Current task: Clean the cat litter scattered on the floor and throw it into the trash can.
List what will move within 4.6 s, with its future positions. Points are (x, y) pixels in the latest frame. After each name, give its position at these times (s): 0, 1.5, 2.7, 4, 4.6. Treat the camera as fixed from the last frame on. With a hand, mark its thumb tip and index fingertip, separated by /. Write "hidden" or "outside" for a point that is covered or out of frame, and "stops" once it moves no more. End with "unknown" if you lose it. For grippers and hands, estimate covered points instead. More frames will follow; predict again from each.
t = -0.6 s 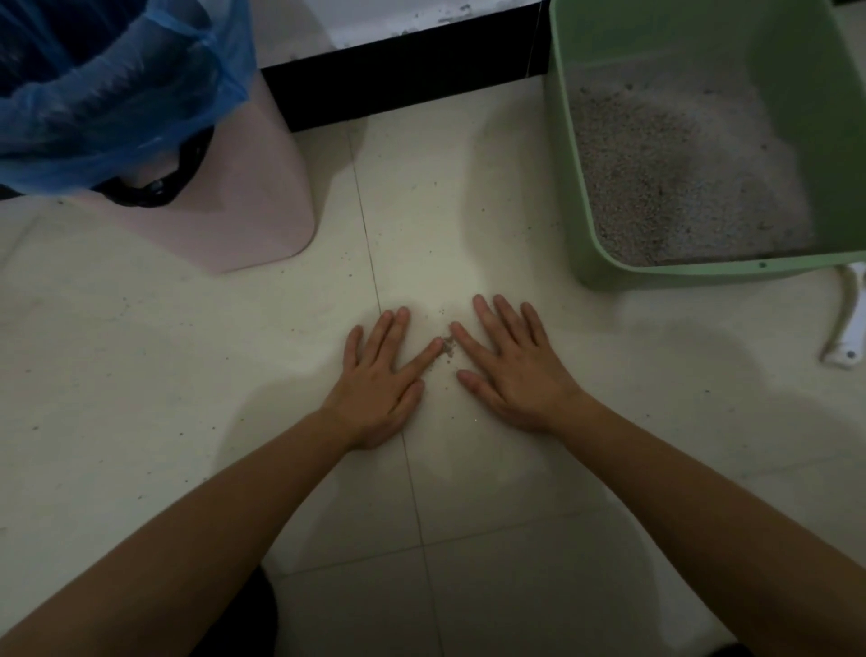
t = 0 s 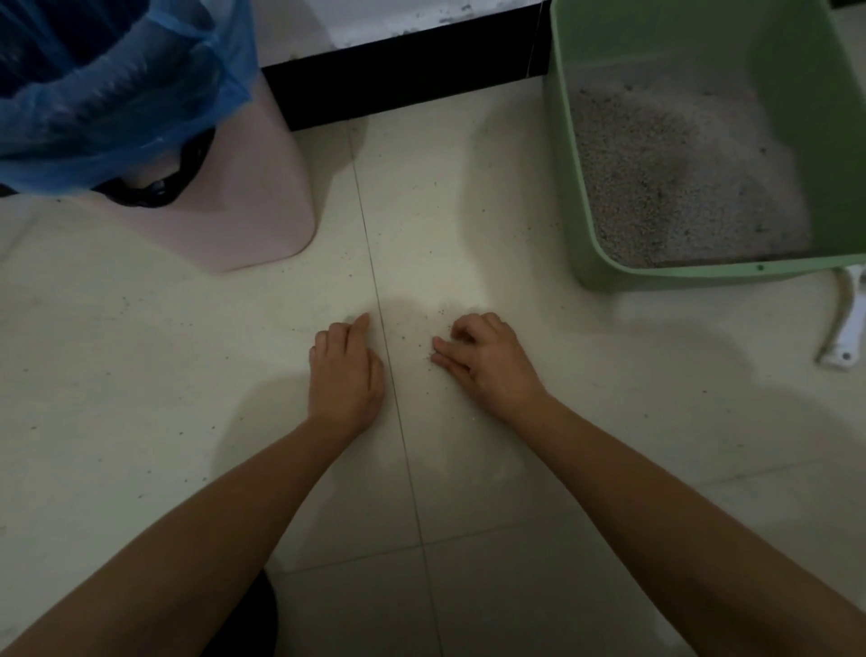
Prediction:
small clump of grey cat litter granules: hidden (453, 345) (453, 345) (432, 343) (436, 350)
left hand: (368, 350)/(360, 321) (433, 345)/(425, 350) (350, 208)/(361, 184) (372, 383)/(374, 355) (413, 365)/(407, 355)
right hand: (437, 355)/(439, 346) (498, 284)/(496, 287) (472, 280)/(472, 255) (434, 353)/(437, 347) (499, 325)/(499, 325)

